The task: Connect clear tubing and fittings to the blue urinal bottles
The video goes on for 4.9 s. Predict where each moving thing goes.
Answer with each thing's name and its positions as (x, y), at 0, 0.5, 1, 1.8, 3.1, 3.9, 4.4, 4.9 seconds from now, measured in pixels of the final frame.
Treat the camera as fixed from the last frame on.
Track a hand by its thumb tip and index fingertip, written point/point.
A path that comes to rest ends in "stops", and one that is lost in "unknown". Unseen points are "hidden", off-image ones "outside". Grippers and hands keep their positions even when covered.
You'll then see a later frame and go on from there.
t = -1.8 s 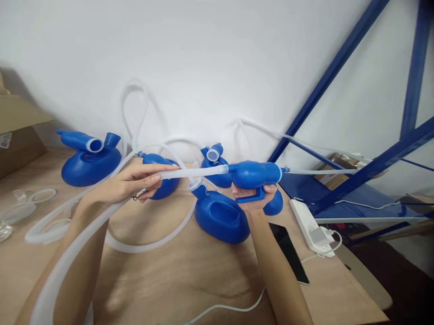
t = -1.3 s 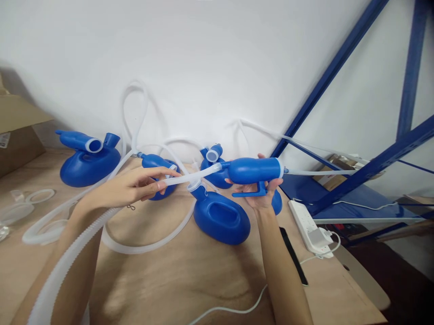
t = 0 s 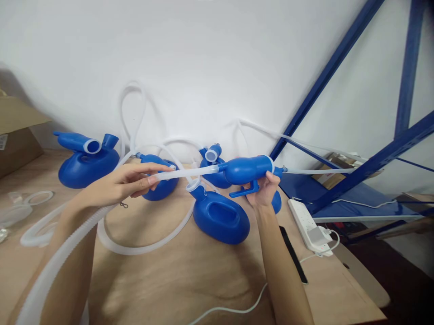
blue urinal funnel with handle: (247, 170) (239, 179) (232, 187) (231, 198) (251, 185) (282, 173) stops
clear corrugated tube: (105, 209) (114, 236) (128, 255) (131, 259) (132, 243) (124, 175) (124, 172) (126, 176)
small metal hose clamp: (123, 205) (130, 224) (130, 256) (118, 271) (126, 248) (166, 164) stops
left hand: (160, 177)/(169, 170) (183, 186)/(190, 177) (199, 190)/(199, 193) (208, 189)/(196, 207) (205, 181)/(209, 197) (159, 165)/(167, 156) (176, 169)/(171, 175) (173, 168)/(166, 180)
right hand: (265, 169)/(254, 161) (256, 172)/(252, 166) (247, 177)/(245, 173) (239, 200)/(241, 191) (265, 175)/(261, 170) (304, 168)/(298, 167) (303, 168)/(297, 168) (301, 169)/(295, 165)

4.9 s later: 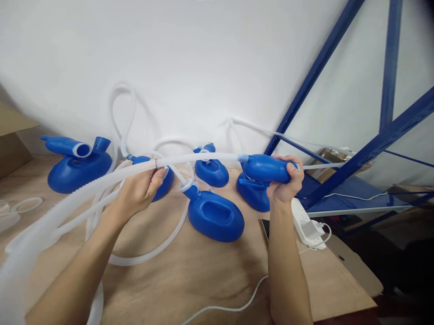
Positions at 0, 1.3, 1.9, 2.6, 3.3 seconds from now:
blue urinal funnel with handle: (269, 168) (225, 179) (222, 182) (218, 187) (184, 181)
clear corrugated tube: (112, 178) (105, 197) (96, 197) (98, 197) (51, 211)
small metal hose clamp: (156, 164) (193, 179) (192, 183) (187, 186) (154, 172)
left hand: (162, 169)/(155, 181) (194, 184)/(189, 206) (189, 186)/(189, 174) (187, 190)/(191, 182) (161, 176)/(155, 176)
right hand: (289, 164)/(283, 161) (239, 175)/(238, 168) (235, 171)/(233, 167) (230, 173)/(227, 171) (218, 190)/(220, 157)

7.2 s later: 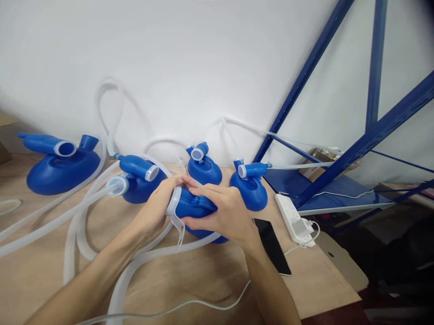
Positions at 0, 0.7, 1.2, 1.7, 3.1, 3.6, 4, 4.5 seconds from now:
blue urinal funnel with handle: (193, 205) (181, 196) (186, 212) (189, 205) (188, 200) (187, 203) (188, 206) (195, 207)
clear corrugated tube: (134, 264) (107, 270) (123, 267) (140, 251) (115, 263) (112, 263) (111, 267) (121, 261)
translucent cap with strap: (174, 204) (160, 182) (159, 203) (174, 206) (170, 190) (168, 188) (168, 188) (173, 200)
left hand: (185, 177)/(193, 184) (161, 154)/(179, 169) (141, 191)/(203, 185) (182, 162)/(195, 182) (186, 186)/(179, 187) (184, 184)/(178, 189) (187, 184)/(176, 186) (194, 200)/(200, 197)
right hand: (180, 218)/(185, 192) (170, 221)/(166, 170) (180, 232)/(171, 206) (183, 218)/(169, 180) (188, 192)/(184, 184) (185, 194)/(182, 188) (187, 192)/(184, 188) (198, 201)/(207, 198)

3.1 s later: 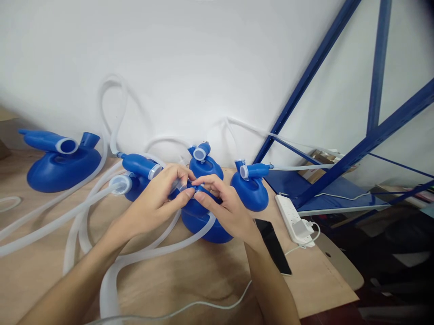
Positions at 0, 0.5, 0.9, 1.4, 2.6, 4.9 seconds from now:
blue urinal funnel with handle: (192, 200) (191, 203) (191, 206) (198, 207) (157, 144) (234, 192)
clear corrugated tube: (119, 263) (116, 263) (115, 266) (126, 260) (157, 253) (130, 264)
translucent cap with strap: (174, 190) (172, 188) (172, 188) (177, 200) (126, 155) (243, 202)
left hand: (192, 187)/(185, 188) (191, 185)/(183, 189) (193, 184)/(182, 187) (200, 201)/(206, 198) (143, 171)/(148, 154) unknown
right hand: (194, 192)/(189, 185) (192, 194)/(187, 188) (193, 193)/(190, 188) (205, 202)/(213, 199) (219, 202)/(215, 186) (177, 244)/(166, 222)

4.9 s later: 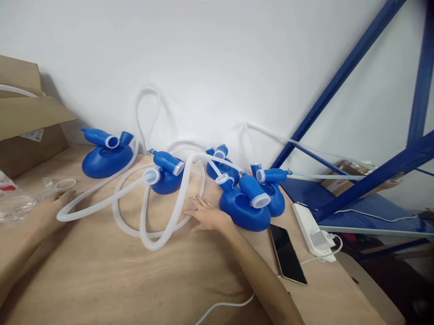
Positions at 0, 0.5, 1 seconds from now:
clear corrugated tube with fitting: (132, 232) (155, 283) (181, 300)
white plastic ring: (66, 184) (85, 184) hidden
right hand: (193, 235)/(185, 214) (210, 279)/(209, 266) (279, 322)/(231, 292)

